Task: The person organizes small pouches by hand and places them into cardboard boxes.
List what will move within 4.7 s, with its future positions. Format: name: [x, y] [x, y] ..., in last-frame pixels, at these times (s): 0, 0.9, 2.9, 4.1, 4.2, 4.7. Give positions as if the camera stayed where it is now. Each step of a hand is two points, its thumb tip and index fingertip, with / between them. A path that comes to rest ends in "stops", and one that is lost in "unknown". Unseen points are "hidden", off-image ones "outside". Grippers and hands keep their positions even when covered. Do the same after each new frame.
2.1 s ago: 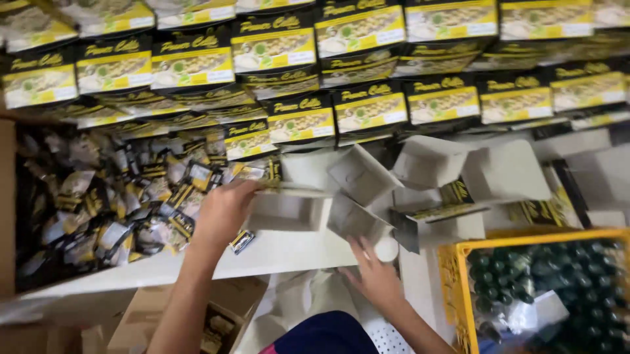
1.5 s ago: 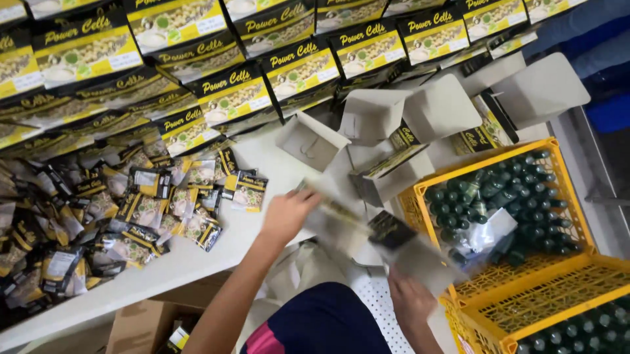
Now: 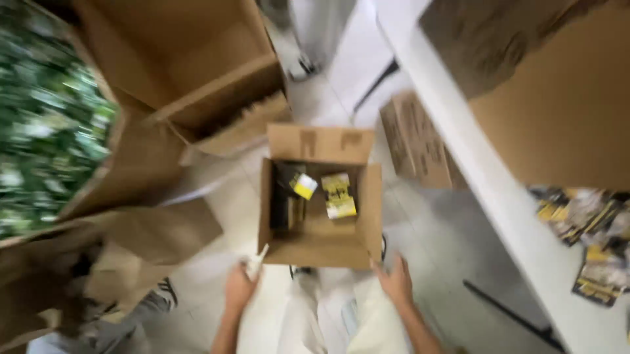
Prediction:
brown cardboard box: [320, 202] [357, 155] [479, 120] stops
left hand: [266, 271]/[253, 263] [311, 218]/[307, 211] unknown
right hand: [374, 262]/[397, 249] [402, 215]/[407, 208] outside outside outside outside

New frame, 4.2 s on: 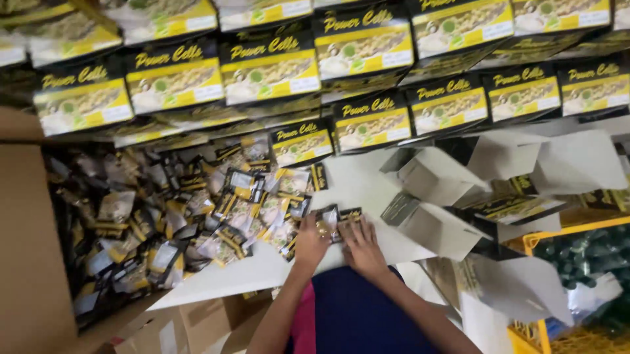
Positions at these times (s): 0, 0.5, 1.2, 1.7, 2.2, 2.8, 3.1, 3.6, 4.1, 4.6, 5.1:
open Power Cells carton: [431, 226] [426, 220] [368, 169] stops
black and yellow pouch: [350, 220] [350, 223] [355, 218] [350, 223] [360, 222] [367, 239] [375, 238] [362, 244] [371, 251] [313, 244] [314, 251]
left hand: [331, 226]/[314, 210] [335, 234]/[318, 209] [320, 232]/[308, 211] [339, 251]/[331, 220] [344, 242]/[326, 216] [359, 230]/[356, 234] [292, 219]/[299, 231] [355, 265]/[356, 263] [324, 261]/[325, 256] [319, 269]/[325, 253] [285, 242]/[304, 284]
right hand: [344, 250]/[342, 224] [402, 240]/[406, 230] [356, 232]/[355, 218] [337, 241]/[344, 215] [354, 233]/[369, 218] [361, 245]/[366, 234] [368, 244]/[361, 238] [362, 237]/[343, 229] [389, 216]/[376, 252] [357, 237]/[313, 225] [319, 272]/[317, 241]

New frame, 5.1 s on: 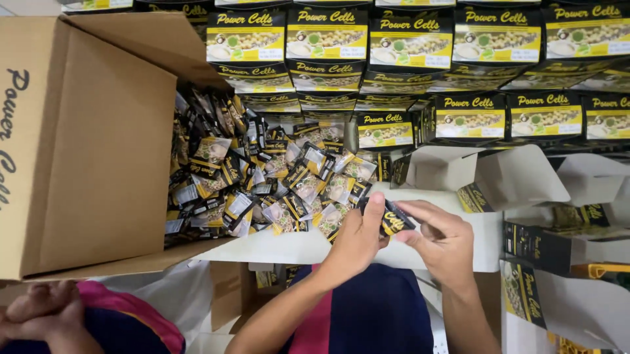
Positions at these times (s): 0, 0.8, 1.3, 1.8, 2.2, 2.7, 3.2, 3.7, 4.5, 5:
black and yellow pouch: [386, 213] [386, 213] [378, 215] [379, 216] [382, 213] [448, 222] [418, 173] hidden hidden hidden
black and yellow pouch: [390, 218] [414, 226] [410, 226] [407, 226] [411, 224] [495, 206] [443, 170] hidden hidden hidden
black and yellow pouch: [359, 168] [359, 168] [359, 168] [359, 168] [359, 168] [359, 168] [359, 168] [359, 168] [359, 168] [346, 189]
left hand: [376, 196]/[379, 241] [408, 227]/[399, 234] [391, 237]/[386, 209] [388, 245]/[386, 211] [385, 231]/[386, 209] [443, 230]/[437, 213] [429, 191]/[427, 182] [410, 221]/[413, 220] [378, 201]/[367, 194] [324, 213]/[329, 190]
right hand: [399, 231]/[402, 204] [428, 229]/[426, 220] [416, 232]/[436, 214] [397, 239]/[417, 215] [398, 236]/[410, 209] [505, 227]/[502, 218] [455, 183]/[444, 166] [427, 207]/[416, 181] [401, 210]/[404, 188] [360, 204]/[356, 186]

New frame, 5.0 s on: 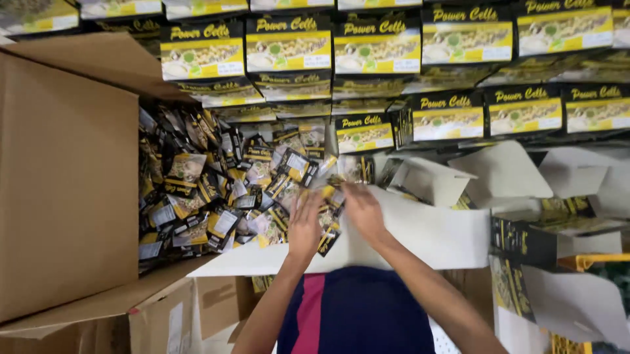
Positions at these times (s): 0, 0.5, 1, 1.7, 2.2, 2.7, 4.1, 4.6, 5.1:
black and yellow pouch: [311, 205] [362, 220] [360, 219] [374, 209] [444, 208] [400, 166] hidden hidden hidden
black and yellow pouch: [337, 189] [391, 214] [390, 220] [421, 238] [494, 210] [425, 165] hidden hidden hidden
black and yellow pouch: hidden hidden hidden hidden hidden hidden [315, 193] [364, 205] [370, 205]
black and yellow pouch: hidden [359, 158] [359, 158] [359, 158] [359, 158] [359, 158] [346, 168] [395, 226] [400, 221]
left hand: [315, 217]/[319, 193] [374, 247]/[370, 219] [367, 242]/[368, 215] [373, 238]/[384, 214] [414, 223]/[435, 205] [405, 184]/[404, 173] [332, 203]/[322, 184] [355, 208]/[351, 203] [378, 235]/[378, 206]
right hand: [351, 204]/[345, 186] [381, 232]/[395, 207] [392, 231]/[394, 206] [429, 242]/[433, 237] [503, 227]/[505, 213] [424, 171]/[422, 162] [331, 183]/[337, 163] [384, 243]/[388, 228] [380, 235]/[392, 211]

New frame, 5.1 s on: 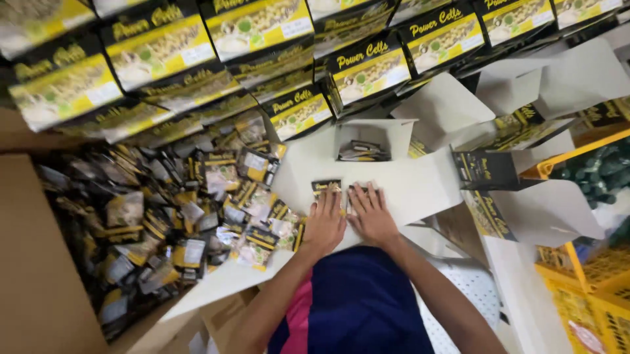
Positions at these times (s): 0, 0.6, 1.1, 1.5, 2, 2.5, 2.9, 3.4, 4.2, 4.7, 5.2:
open Power Cells carton: [372, 141] [372, 141] [372, 141] [365, 141] [364, 144] [364, 144] [364, 144] [364, 144] [364, 144] [363, 141] [352, 141]
black and yellow pouch: [328, 195] [351, 202] [341, 149] hidden hidden hidden hidden hidden hidden hidden hidden
black and yellow pouch: [362, 200] [401, 203] [362, 141] hidden hidden hidden hidden hidden hidden hidden hidden
black and yellow pouch: hidden hidden hidden hidden [244, 247] [303, 211] [328, 218] [340, 205] [342, 136] hidden hidden
black and yellow pouch: hidden hidden hidden hidden [275, 240] [353, 209] [354, 212] [379, 205] [366, 132] hidden hidden
left hand: [344, 221]/[335, 193] [337, 219]/[343, 196] [346, 157]/[341, 149] [357, 162]/[352, 140] [254, 239]/[249, 232] [316, 232]/[305, 210] [347, 243]/[338, 206] [329, 221]/[342, 193] [355, 148]/[353, 136] [349, 164]/[346, 145] [266, 249]/[243, 242]
right hand: [348, 220]/[351, 192] [400, 206]/[405, 196] [371, 148]/[363, 143] [370, 161]/[370, 159] [284, 250]/[278, 227] [354, 216]/[370, 196] [349, 222]/[348, 196] [384, 209]/[383, 202] [379, 136]/[369, 122] [360, 151]/[360, 148] [257, 218]/[254, 184]

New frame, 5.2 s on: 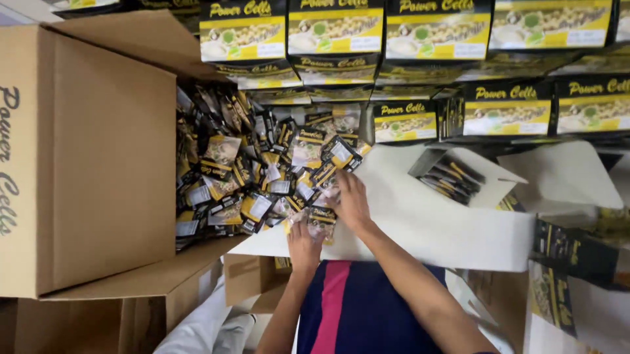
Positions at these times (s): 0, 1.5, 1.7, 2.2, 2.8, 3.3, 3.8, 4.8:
open Power Cells carton: [463, 177] [463, 177] [463, 177] [453, 159] [453, 178] stops
black and yellow pouch: [317, 222] [461, 186] [447, 175] hidden hidden hidden hidden hidden
black and yellow pouch: [330, 187] [522, 226] [491, 191] hidden hidden hidden hidden hidden
black and yellow pouch: hidden hidden hidden [329, 181] [320, 201] [356, 216] [353, 212] [358, 204]
black and yellow pouch: [342, 153] [342, 153] [342, 153] [342, 153] [339, 167] [390, 222] [391, 238] [399, 245]
left hand: [323, 233]/[307, 217] [440, 205]/[461, 175] [445, 178]/[452, 161] [435, 165]/[433, 147] [318, 203]/[307, 181] [361, 234]/[359, 210] [359, 241]/[366, 208] [354, 214]/[358, 202]
right hand: [328, 202]/[340, 169] [526, 237]/[534, 228] [503, 205]/[512, 189] [453, 166]/[454, 166] [359, 197]/[348, 179] [380, 244]/[392, 221] [396, 239]/[405, 221] [409, 253]/[416, 243]

